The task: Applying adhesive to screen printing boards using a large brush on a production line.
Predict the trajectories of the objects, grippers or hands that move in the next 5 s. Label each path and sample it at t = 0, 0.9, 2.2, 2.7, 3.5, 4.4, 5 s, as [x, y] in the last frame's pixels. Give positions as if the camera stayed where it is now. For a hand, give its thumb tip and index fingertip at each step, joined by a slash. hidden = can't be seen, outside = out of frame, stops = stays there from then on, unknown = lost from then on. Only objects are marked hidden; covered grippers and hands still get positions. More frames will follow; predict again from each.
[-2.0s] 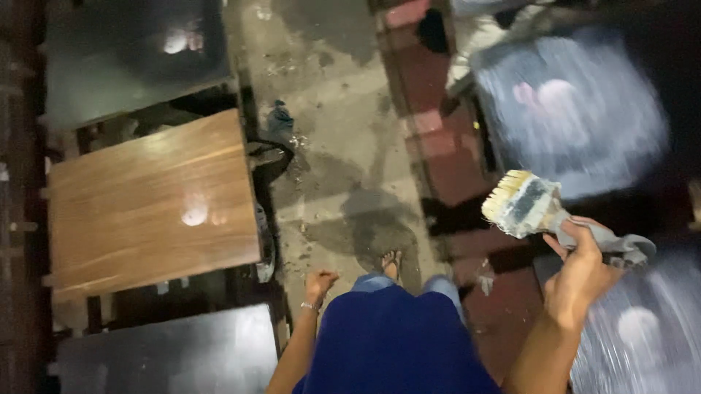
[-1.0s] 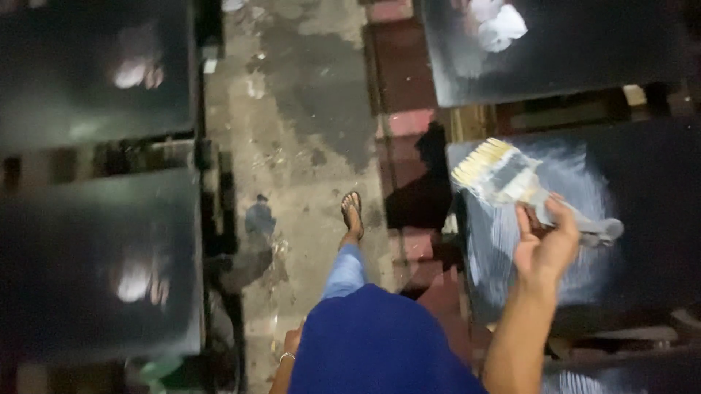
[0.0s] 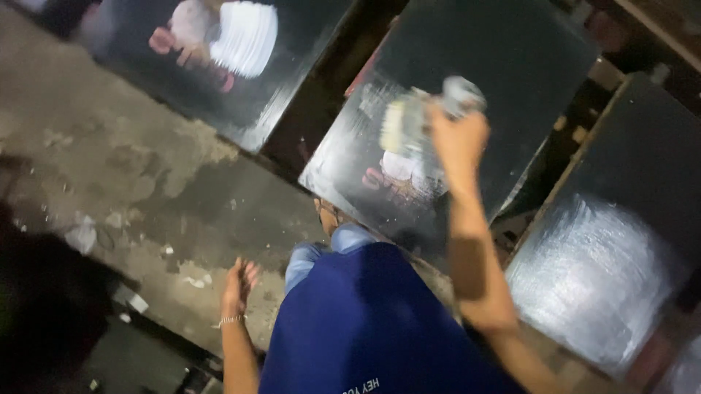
wide paintbrush with gray wrapped handle: [427, 118] [371, 163] [450, 129] [402, 108] [450, 237] [467, 140] [484, 120]
left hand: [242, 261]/[250, 263] [175, 205]/[184, 207] [190, 200]/[192, 207] [205, 202]/[208, 206] [187, 214]/[190, 218] [207, 196]/[213, 199] [244, 199]/[246, 207]
right hand: [437, 109]/[448, 108] [364, 162]/[366, 161] [467, 121]/[468, 120] [414, 108]/[420, 112] [437, 230]/[442, 236] [475, 130]/[482, 131] [490, 110]/[493, 111]

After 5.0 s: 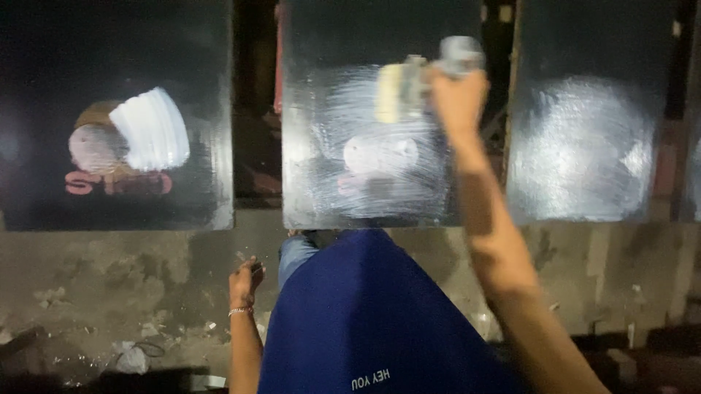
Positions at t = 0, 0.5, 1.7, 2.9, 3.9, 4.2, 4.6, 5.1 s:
wide paintbrush with gray wrapped handle: [426, 83] [465, 217] [414, 205] [314, 68] [320, 248] [347, 222] [361, 188] [415, 127]
left hand: [254, 261]/[260, 265] [233, 278]/[244, 277] [148, 313]/[162, 313] [179, 302]/[191, 299] [183, 328]/[191, 326] [151, 297]/[164, 288] [151, 315]/[163, 312] [147, 299]/[159, 303]
right hand: [426, 71]/[429, 70] [474, 242]/[460, 219] [401, 201]/[409, 209] [322, 94]/[310, 85] [339, 260]/[320, 246] [351, 215]/[360, 217] [357, 190]/[371, 178] [409, 118]/[417, 121]

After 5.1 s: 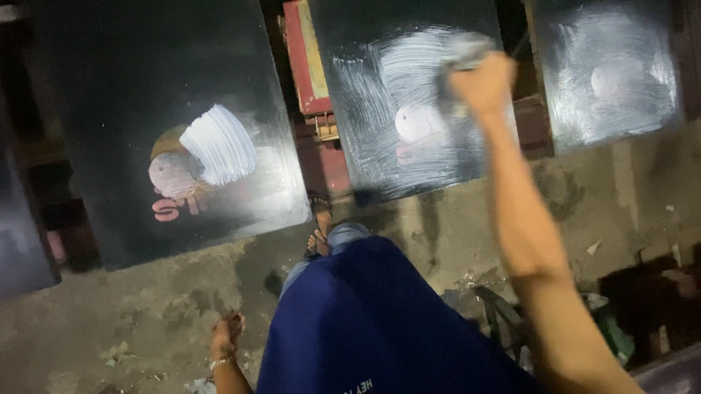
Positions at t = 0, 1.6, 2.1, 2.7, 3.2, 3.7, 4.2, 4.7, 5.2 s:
wide paintbrush with gray wrapped handle: [458, 71] [85, 242] [101, 217] [124, 122] [132, 107] [127, 218] [133, 238] [118, 160] [77, 110]
left hand: [229, 312]/[239, 315] [95, 332]/[105, 323] [60, 340]/[85, 330] [91, 331]/[94, 317] [78, 345]/[85, 334] [87, 321]/[81, 327] [109, 333]/[118, 324] [101, 314]/[100, 328] [147, 304]/[151, 306]
right hand: [450, 64]/[458, 65] [81, 234]/[83, 223] [90, 208]/[116, 202] [133, 116]/[131, 116] [140, 103]/[140, 100] [133, 215]/[137, 215] [125, 234]/[152, 223] [121, 158]/[135, 148] [82, 94]/[102, 99]

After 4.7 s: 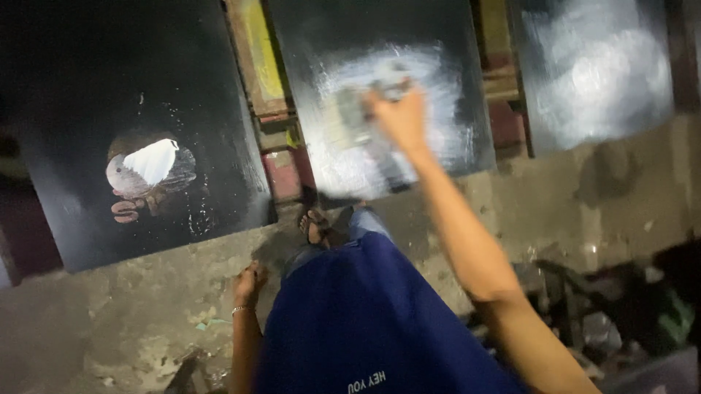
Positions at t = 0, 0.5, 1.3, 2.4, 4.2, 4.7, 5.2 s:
wide paintbrush with gray wrapped handle: [361, 104] [329, 57] [505, 138] [381, 166] [359, 220] [493, 134] [460, 72]
left hand: [261, 265]/[261, 277] [292, 259]/[294, 261] [299, 268]/[305, 271] [255, 319]/[260, 318] [253, 337]/[249, 330] [242, 328]/[238, 319] [224, 312]/[220, 296]
right hand: [369, 102]/[376, 93] [339, 42]/[351, 47] [521, 149]/[506, 140] [378, 161]/[386, 161] [363, 223]/[366, 227] [490, 141]/[496, 142] [457, 60]/[466, 62]

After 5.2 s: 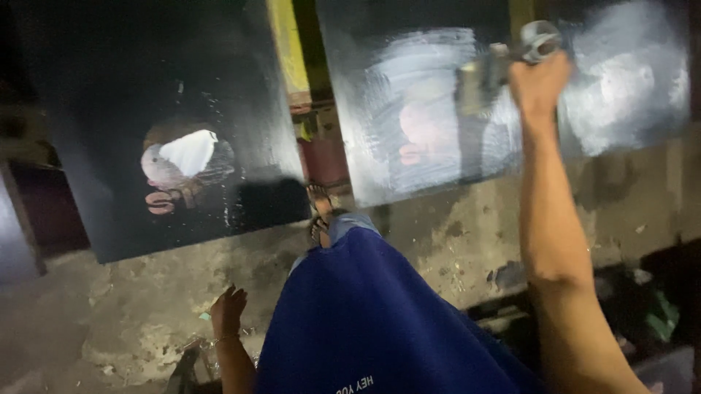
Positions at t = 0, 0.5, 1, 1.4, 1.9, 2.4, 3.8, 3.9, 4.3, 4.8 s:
wide paintbrush with gray wrapped handle: [502, 71] [254, 78] [156, 177] [89, 238] [65, 200] [64, 117] [267, 230] [262, 193] [262, 204] [173, 227]
left hand: [236, 301]/[232, 285] [197, 293]/[208, 279] [111, 328]/[113, 326] [70, 316]/[100, 307] [54, 325]/[68, 321] [77, 309]/[95, 307] [126, 298]/[138, 296] [128, 291]/[136, 291] [124, 294]/[134, 288] [91, 311]/[108, 303]
right hand: [500, 58]/[509, 61] [261, 73]/[265, 73] [160, 182]/[170, 171] [93, 239]/[124, 207] [64, 201]/[83, 200] [58, 107]/[86, 106] [273, 252]/[271, 231] [263, 214]/[269, 187] [265, 222]/[267, 213] [172, 225]/[172, 227]

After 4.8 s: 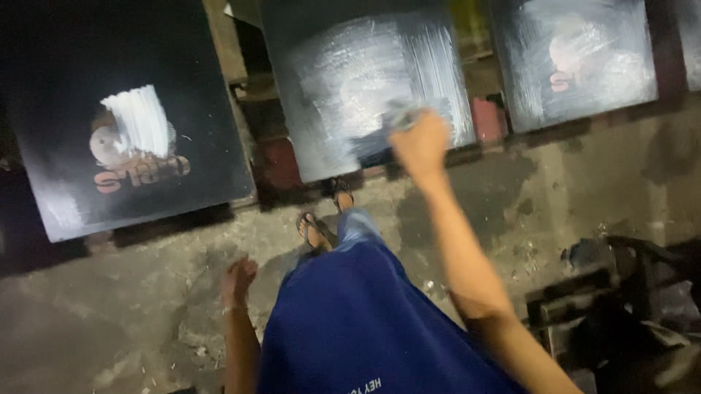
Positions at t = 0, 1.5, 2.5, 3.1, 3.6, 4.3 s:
wide paintbrush with gray wrapped handle: [401, 123] outside [327, 152] [335, 168] [463, 96] [401, 19]
left hand: [242, 255]/[249, 251] [254, 265]/[256, 269] [251, 308]/[253, 305] [250, 302]/[255, 301] [201, 277]/[215, 278] [206, 263]/[215, 264]
right hand: [400, 121]/[400, 123] outside [342, 157]/[333, 153] [352, 182]/[338, 168] [456, 104]/[463, 97] [403, 40]/[405, 40]

